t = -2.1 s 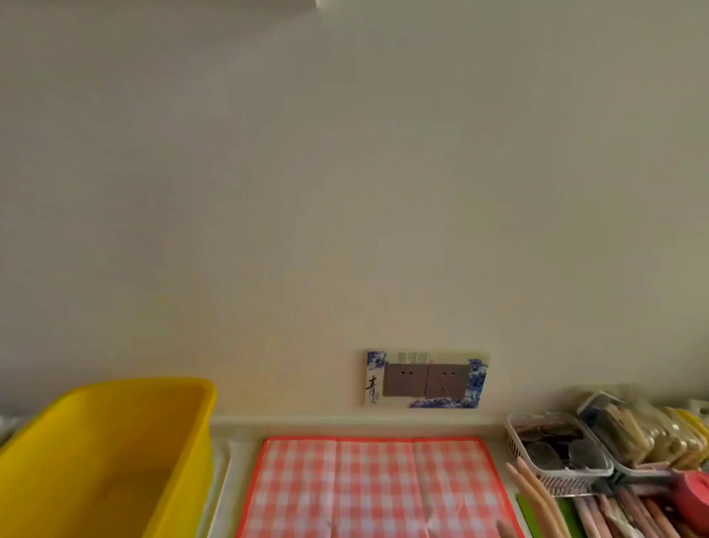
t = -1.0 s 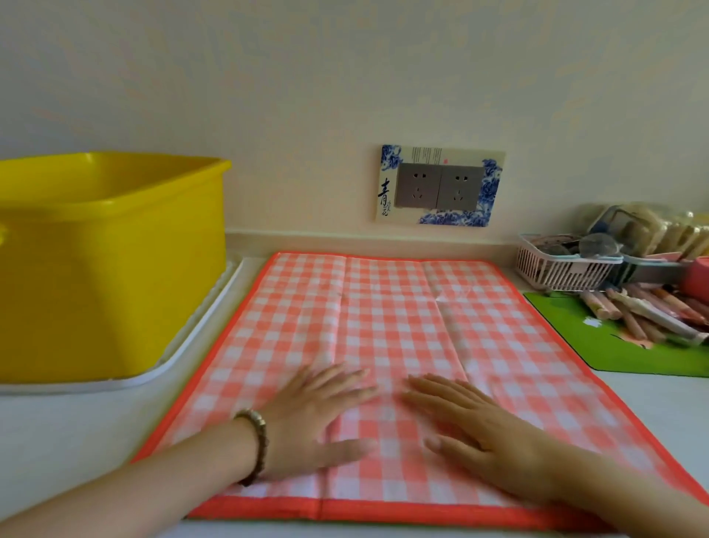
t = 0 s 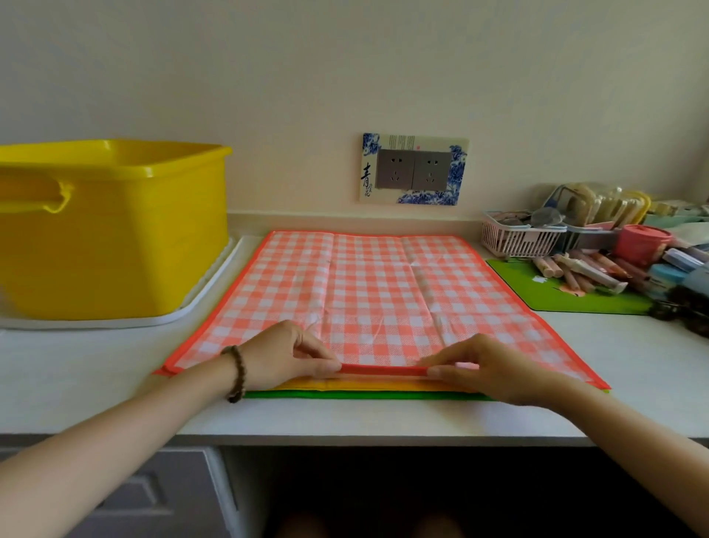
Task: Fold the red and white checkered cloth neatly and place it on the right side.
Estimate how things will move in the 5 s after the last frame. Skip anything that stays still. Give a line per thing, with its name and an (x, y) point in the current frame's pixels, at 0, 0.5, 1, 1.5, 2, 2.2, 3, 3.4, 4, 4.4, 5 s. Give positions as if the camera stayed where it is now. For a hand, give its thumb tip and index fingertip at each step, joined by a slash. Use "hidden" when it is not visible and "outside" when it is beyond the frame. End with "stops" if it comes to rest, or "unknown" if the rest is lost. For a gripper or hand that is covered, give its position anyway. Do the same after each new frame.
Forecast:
red and white checkered cloth: (374, 295) (378, 300) (380, 301) (381, 299) (379, 296) (379, 296) (377, 295) (381, 289) (388, 300) (387, 317) (380, 311)
left hand: (342, 367)/(346, 368) (345, 391)/(348, 381) (335, 390)/(350, 369) (330, 387)/(344, 370) (336, 381)/(336, 383) (339, 374)/(337, 379) (353, 395)/(355, 382) (357, 380)/(349, 377) (321, 246)/(308, 240) (344, 270)/(342, 257) (367, 313)/(367, 289)
right hand: (428, 373)/(411, 369) (429, 383)/(429, 381) (414, 388)/(414, 382) (418, 391)/(415, 386) (419, 389)/(412, 385) (420, 391)/(411, 385) (421, 387)/(414, 382) (426, 371)/(418, 367) (446, 265)/(448, 261) (415, 282)/(422, 286) (389, 270)/(387, 262)

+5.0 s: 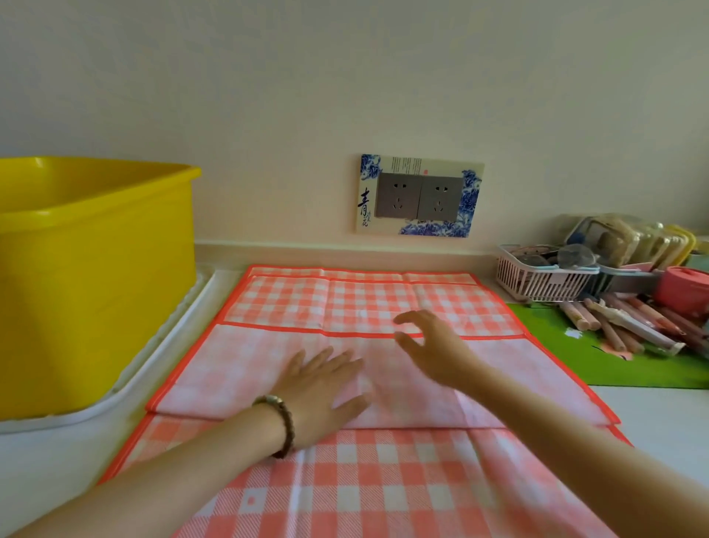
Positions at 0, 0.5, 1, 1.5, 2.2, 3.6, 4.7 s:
red and white checkered cloth: (377, 349) (380, 353) (382, 350) (374, 353) (374, 356) (394, 406) (376, 367)
left hand: (369, 394)/(366, 354) (376, 402)/(368, 353) (376, 406)/(368, 355) (369, 413)/(364, 360) (319, 430)/(329, 368) (300, 373)/(277, 363) (366, 384)/(360, 347)
right hand: (395, 330)/(392, 316) (401, 364)/(401, 341) (493, 372)/(496, 345) (379, 387)/(373, 351) (384, 391)/(372, 350) (478, 403)/(482, 414) (415, 333)/(412, 325)

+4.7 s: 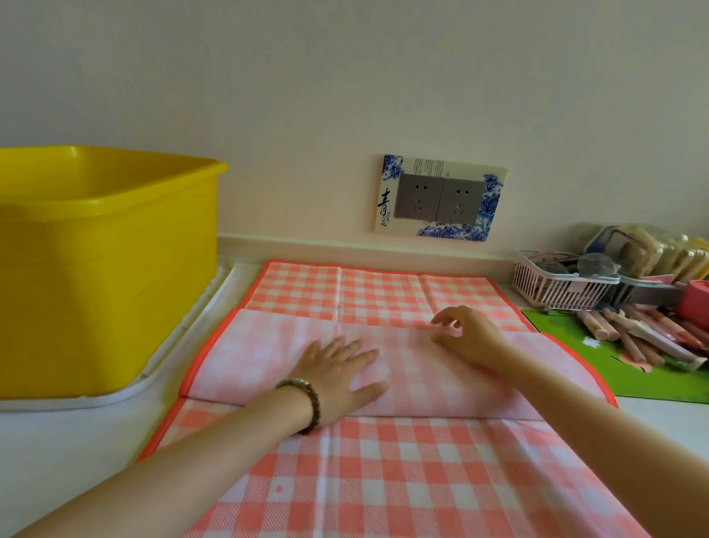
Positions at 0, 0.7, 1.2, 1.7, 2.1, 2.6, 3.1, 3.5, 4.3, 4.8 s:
red and white checkered cloth: (393, 366) (395, 364) (394, 367) (390, 367) (391, 369) (395, 369) (397, 365) (392, 389) (427, 388) (435, 394)
left hand: (386, 382)/(379, 346) (381, 381)/(377, 344) (381, 379)/(377, 344) (374, 375)/(375, 342) (298, 371)/(301, 337) (360, 369)/(345, 322) (405, 362)/(386, 320) (392, 374)/(379, 339) (401, 426)/(392, 367) outside/(397, 404)
right hand: (433, 334)/(430, 326) (422, 358)/(416, 333) (503, 366)/(504, 340) (393, 360)/(390, 336) (393, 362)/(389, 335) (477, 408)/(462, 380) (514, 422)/(487, 419) (488, 361)/(475, 346) (470, 334)/(459, 322) (517, 433)/(483, 407)

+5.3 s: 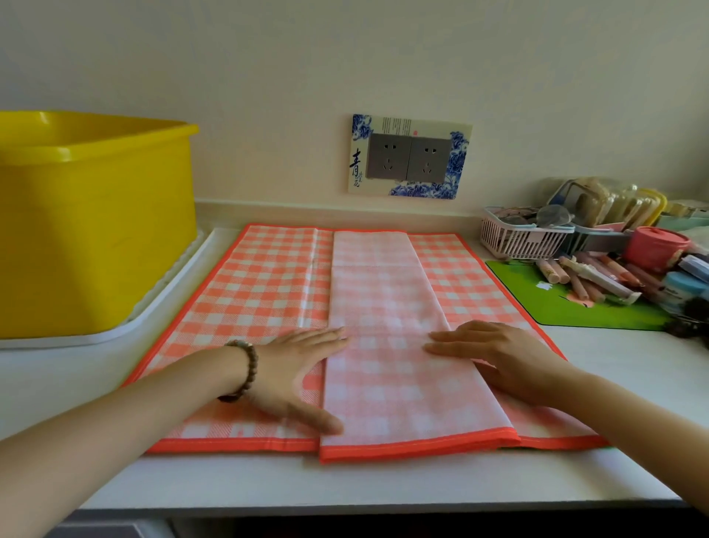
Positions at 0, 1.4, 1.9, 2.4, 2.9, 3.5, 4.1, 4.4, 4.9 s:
red and white checkered cloth: (388, 327) (381, 287) (382, 285) (382, 286) (381, 281) (377, 312) (380, 332) (378, 324) (375, 275)
left hand: (341, 431)/(356, 334) (352, 328)/(368, 319) (354, 340)/(368, 323) (356, 341)/(369, 326) (341, 311)/(361, 312) (285, 338)/(345, 339) (316, 355)/(366, 336) (322, 330)/(344, 322) (336, 305)/(322, 294)
right hand: (457, 365)/(425, 347) (426, 303)/(440, 308) (385, 349)/(365, 324) (463, 352)/(436, 329) (434, 333)/(419, 303) (450, 371)/(423, 346) (450, 356)/(404, 338) (430, 345)/(409, 325) (411, 301)/(420, 303)

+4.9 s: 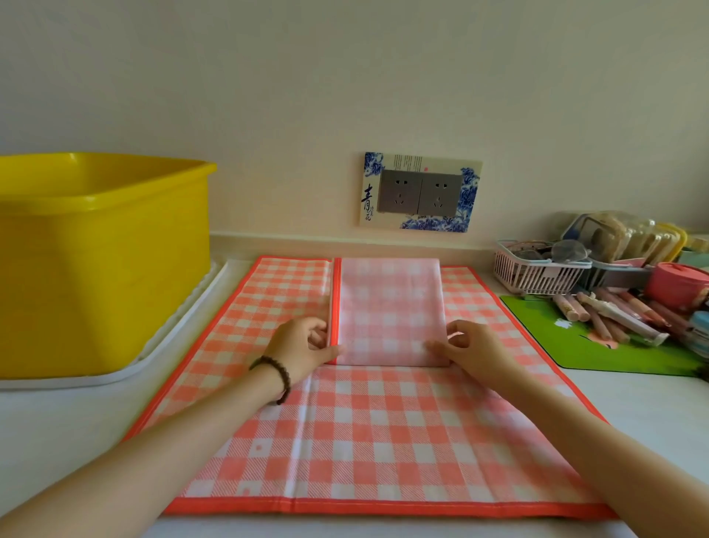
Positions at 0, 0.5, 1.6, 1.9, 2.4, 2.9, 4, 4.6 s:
red and white checkered cloth: (388, 314) (386, 326) (381, 331) (379, 334) (382, 334) (385, 328) (552, 315) (672, 378)
left hand: (347, 345)/(334, 332) (360, 329)/(359, 309) (354, 309)/(353, 290) (354, 312)/(353, 291) (353, 313)/(352, 291) (361, 318)/(330, 289) (482, 319)/(483, 332) (603, 373)/(596, 378)
right hand: (425, 341)/(435, 343) (419, 344)/(433, 319) (404, 320)/(412, 301) (381, 301)/(378, 284) (396, 311)/(406, 294) (427, 308)/(433, 307) (590, 307)/(572, 295) (698, 373)/(695, 368)

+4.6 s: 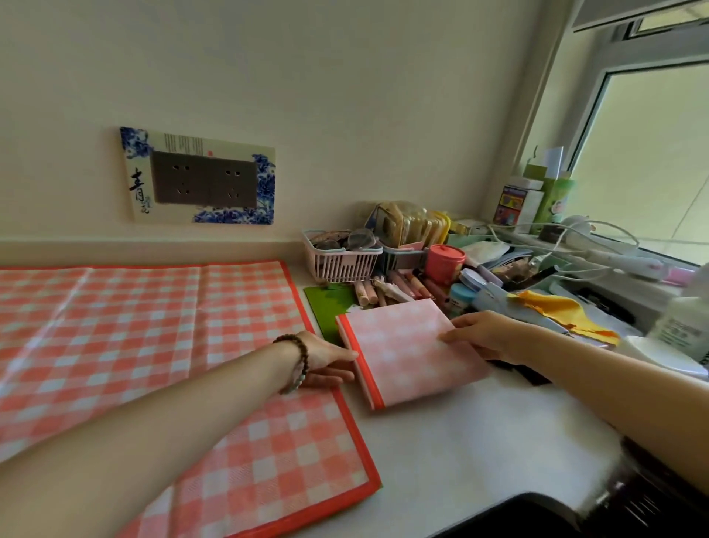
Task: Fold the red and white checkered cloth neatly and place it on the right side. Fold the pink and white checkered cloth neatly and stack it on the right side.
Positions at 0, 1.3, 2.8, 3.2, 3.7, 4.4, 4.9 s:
red and white checkered cloth: (410, 351) (396, 358) stops
pink and white checkered cloth: (138, 349) (138, 349) (133, 360) (172, 344) (170, 340) (168, 333) (169, 333)
left hand: (361, 356)/(356, 362) (267, 390)/(259, 336) outside outside (64, 352)/(95, 337) (82, 359)/(106, 336) (83, 375)/(99, 338)
right hand: (436, 340)/(437, 335) (310, 332)/(316, 310) (107, 455)/(103, 462) (144, 324)/(143, 321) (167, 323)/(171, 322) (109, 335)/(112, 325) (105, 350)/(117, 328)

